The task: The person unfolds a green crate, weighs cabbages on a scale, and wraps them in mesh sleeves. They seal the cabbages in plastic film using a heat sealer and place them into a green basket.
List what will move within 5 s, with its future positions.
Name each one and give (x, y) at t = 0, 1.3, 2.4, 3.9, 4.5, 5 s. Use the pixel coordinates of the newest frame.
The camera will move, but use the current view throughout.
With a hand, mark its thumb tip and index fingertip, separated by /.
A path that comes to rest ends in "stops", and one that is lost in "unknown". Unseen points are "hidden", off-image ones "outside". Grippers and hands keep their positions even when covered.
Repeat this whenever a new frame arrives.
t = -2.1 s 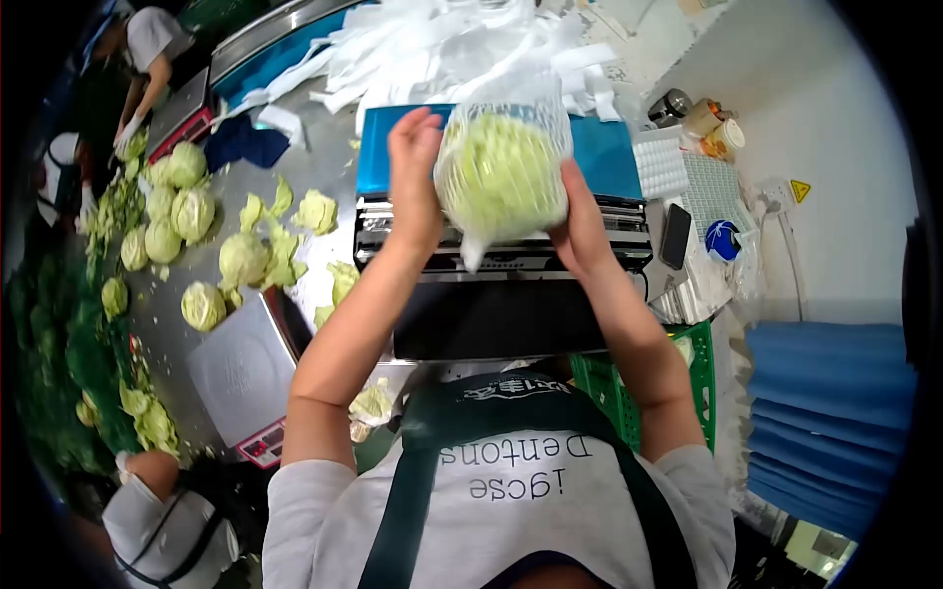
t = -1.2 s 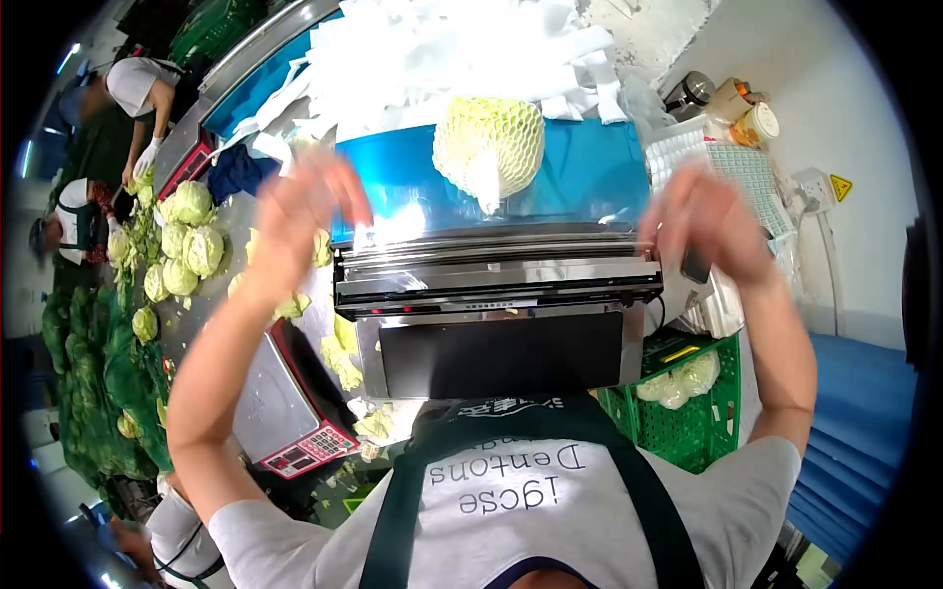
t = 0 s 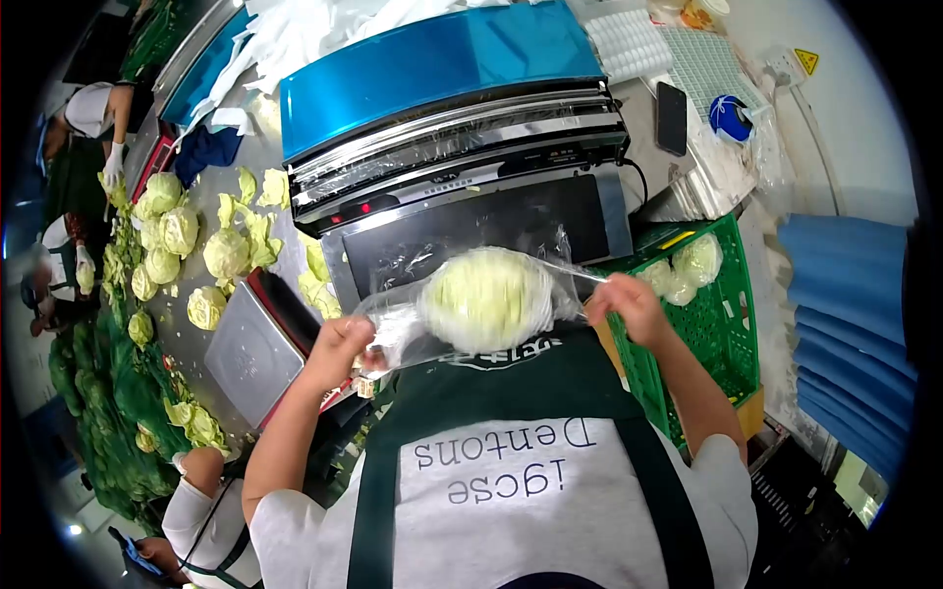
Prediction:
pale green cabbage: hidden hidden (154, 266) (230, 410) (230, 410) (239, 381)
white foam mesh sleeve: hidden hidden (134, 205) (342, 367) (326, 389) (236, 355)
left hand: (372, 320)/(376, 342) (296, 225)/(287, 210) (159, 283)/(149, 283) (273, 389)/(271, 389) (261, 418)/(267, 409) (231, 399)/(231, 393)
right hand: (603, 287)/(594, 301) (684, 286)/(687, 294) (131, 213)/(120, 202) (270, 364)/(265, 364) (290, 397)/(300, 391) (229, 323)/(236, 322)

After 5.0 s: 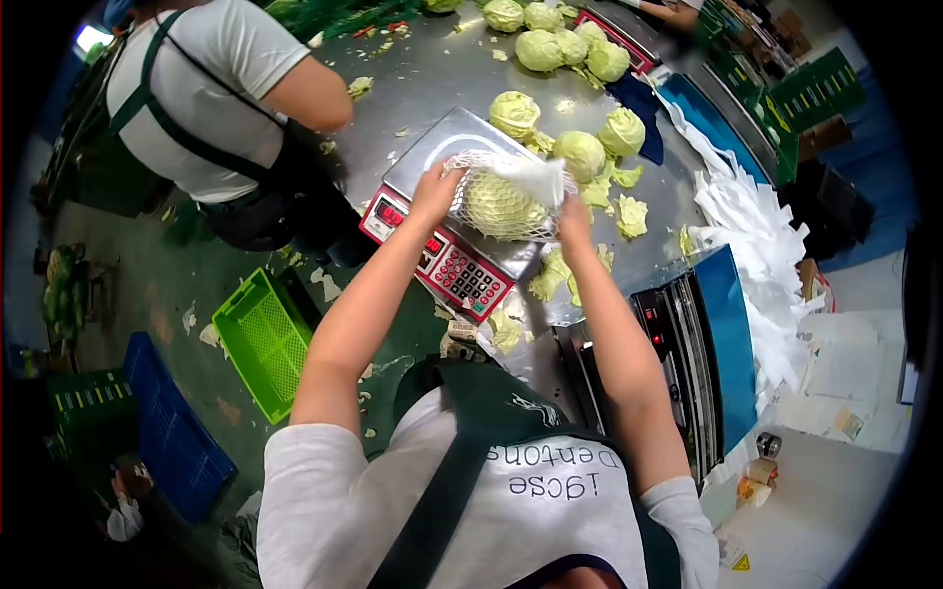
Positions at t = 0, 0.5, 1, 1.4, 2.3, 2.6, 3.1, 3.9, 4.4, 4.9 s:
pale green cabbage: (502, 200) (606, 360) (755, 356) (752, 362) (680, 420) (626, 431) (567, 438) (543, 569) hidden hidden
white foam mesh sleeve: (508, 183) (582, 353) (744, 359) (748, 366) (677, 419) (623, 430) (564, 436) (541, 569) hidden hidden
left hand: (461, 173)/(455, 165) (580, 274)/(609, 288) (761, 352)/(764, 323) (704, 342)/(710, 354) (695, 414)/(677, 398) (629, 392)/(602, 410) (575, 393)/(566, 400) (643, 530)/(651, 531) (634, 199)/(629, 188) (642, 109)/(627, 119)
right hand: (564, 193)/(557, 196) (637, 349)/(615, 332) (771, 377)/(761, 368) (717, 430)/(716, 426) (707, 454)/(684, 438) (648, 490)/(627, 481) (592, 478)/(590, 482) (568, 547)/(566, 548) (548, 547)/(545, 553) (765, 274)/(767, 264)

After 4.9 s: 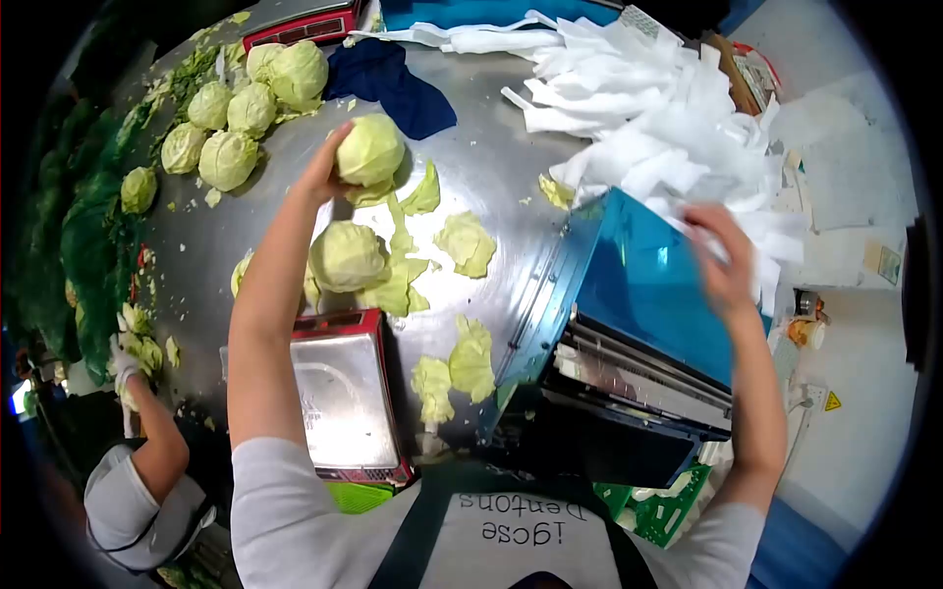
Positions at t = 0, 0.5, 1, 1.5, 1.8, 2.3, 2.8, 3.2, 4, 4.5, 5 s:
pale green cabbage: (368, 149) (305, 408) (300, 431) (300, 431) (300, 431) (300, 431) (310, 423) (450, 526) (737, 347) (737, 347) (730, 379)
white foam mesh sleeve: hidden (407, 131) (561, 299) (592, 494) (591, 566) (445, 562) (306, 431) (440, 537) (745, 354) (745, 354) (738, 386)
white foam mesh sleeve: hidden hidden hidden (403, 363) (422, 392) stops
left hand: (350, 122)/(359, 135) (254, 384)/(286, 376) (257, 477)/(244, 462) (434, 459)/(417, 423) (475, 540)/(419, 505) (377, 530)/(391, 523) (271, 429)/(280, 407) (357, 508)/(393, 505) (715, 346)/(718, 305) (701, 441)/(704, 436) (718, 414)/(733, 335)
right hand: (697, 240)/(694, 220) (455, 104)/(425, 70) (588, 187)/(584, 120) (812, 421)/(836, 369) (555, 528)/(542, 493) (453, 526)/(435, 516) (318, 405)/(321, 384) (481, 481)/(461, 472) (759, 371)/(753, 348) (757, 466)/(752, 467) (717, 414)/(736, 357)

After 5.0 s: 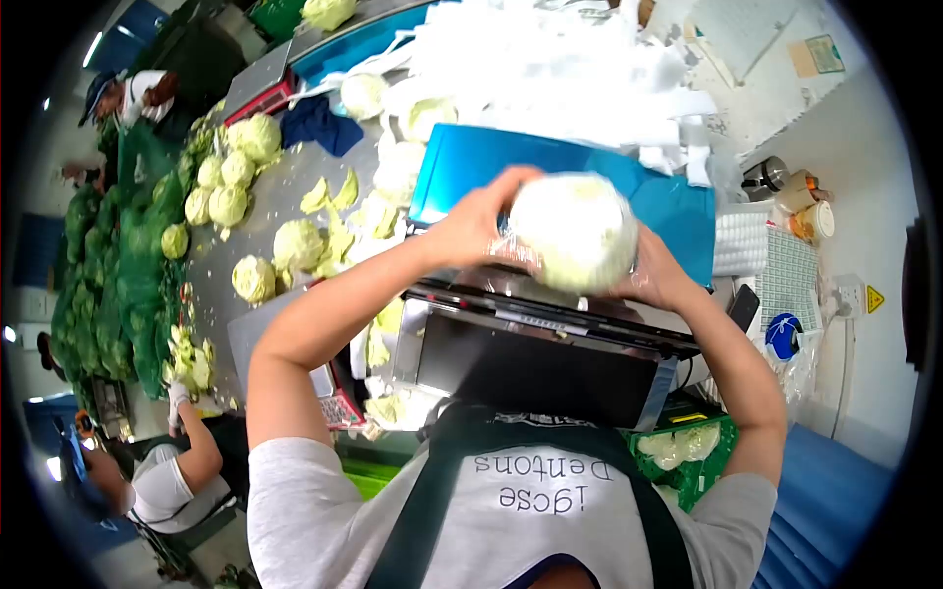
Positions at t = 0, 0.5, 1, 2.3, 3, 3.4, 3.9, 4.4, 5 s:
pale green cabbage: (572, 231) (512, 409) (468, 408) hidden hidden hidden hidden hidden hidden
white foam mesh sleeve: (572, 231) (512, 411) (470, 412) hidden hidden hidden hidden hidden hidden
film-wrapped cabbage: hidden hidden hidden hidden (307, 104) (307, 104) (303, 176) (326, 248) hidden
left hand: (541, 266)/(533, 178) (445, 419)/(458, 402) (445, 402)/(453, 400) (340, 260)/(342, 252) (278, 237)/(269, 223) (282, 241)/(281, 228) (336, 184)/(304, 157) (328, 234)/(309, 209) (408, 513)/(406, 507)
right hand: (598, 289)/(605, 217) (585, 456)/(582, 440) (524, 436)/(523, 432) (733, 403)/(743, 394) (351, 158)/(355, 153) (359, 147)/(364, 143) (387, 193)/(384, 141) (353, 246)/(339, 228) (311, 468)/(300, 462)

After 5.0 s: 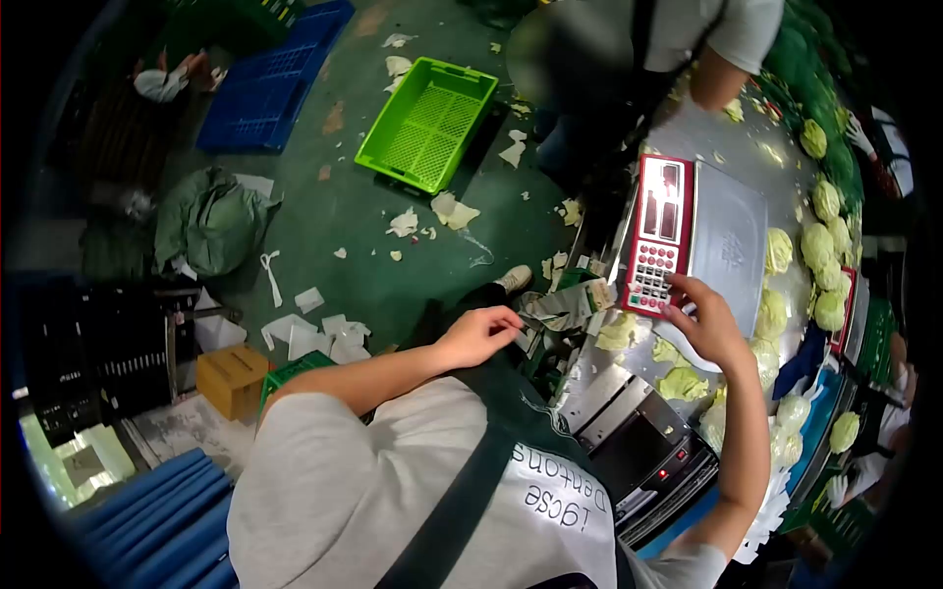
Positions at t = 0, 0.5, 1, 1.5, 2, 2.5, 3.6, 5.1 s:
lime green plastic basket: (427, 125) (427, 125) (427, 125) (424, 118) (423, 132) (392, 158) (299, 309) (279, 431)
film-wrapped cabbage: (392, 498) (392, 498) (392, 498) (392, 498) (392, 498) (392, 498) (392, 498) (395, 469)
left hand: (518, 332)/(522, 327) (407, 198)/(411, 198) (365, 162)/(366, 169) (393, 171)/(389, 185) (380, 180)/(379, 184) (356, 206)/(355, 208) (261, 432)/(258, 450) (434, 476)/(434, 455)
right hand: (671, 312)/(674, 282) (498, 144)/(503, 134) (486, 90)/(492, 91) (462, 71)/(467, 65) (467, 82)/(474, 75) (444, 86)/(445, 81) (281, 147)/(286, 153) (398, 512)/(390, 500)

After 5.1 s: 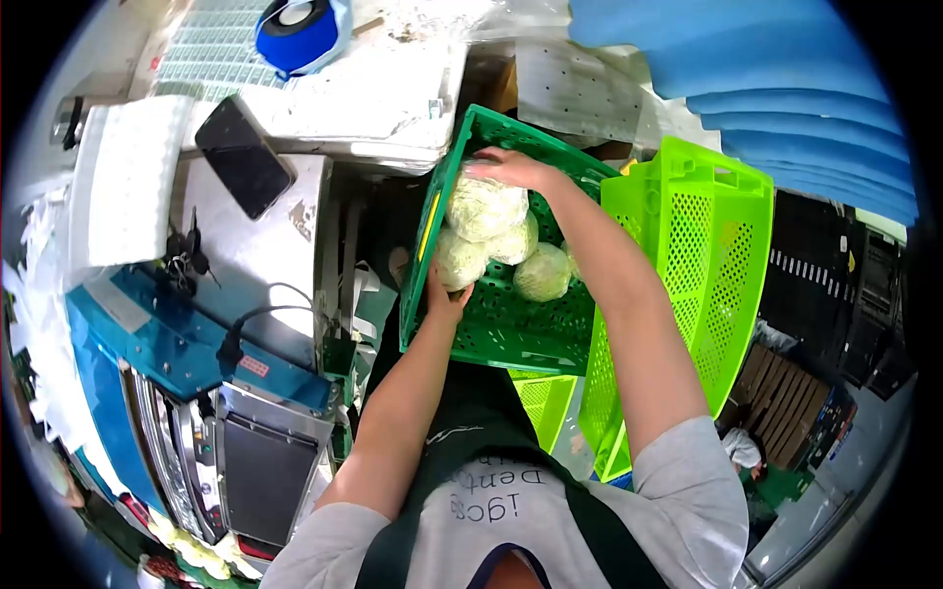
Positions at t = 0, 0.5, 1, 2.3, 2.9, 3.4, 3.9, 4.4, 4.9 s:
pale green cabbage: (542, 272) (542, 272) hidden (543, 270) (663, 401) (710, 337) stops
film-wrapped cabbage: (486, 203) (492, 212) (699, 294) (699, 251) stops
film-wrapped cabbage: (458, 259) (462, 272) (551, 352) (659, 225) stops
film-wrapped cabbage: (513, 239) (513, 239) hidden (486, 233) (610, 363) (660, 308) stops
left hand: (430, 252)/(439, 259) (446, 268)/(456, 270) (575, 376)/(579, 346) (514, 232)/(484, 196) (750, 303)/(741, 274) (692, 329)/(711, 309) (558, 267)/(562, 251) (531, 224)/(524, 211) (515, 212)/(507, 206)
right hand: (467, 177)/(479, 156) (485, 185)/(492, 166) (773, 294)/(741, 246) (549, 260)/(565, 272) (696, 392)/(684, 344) (677, 403)/(694, 393) (555, 297)/(561, 299) (556, 294)/(557, 292) (565, 268)/(553, 266)

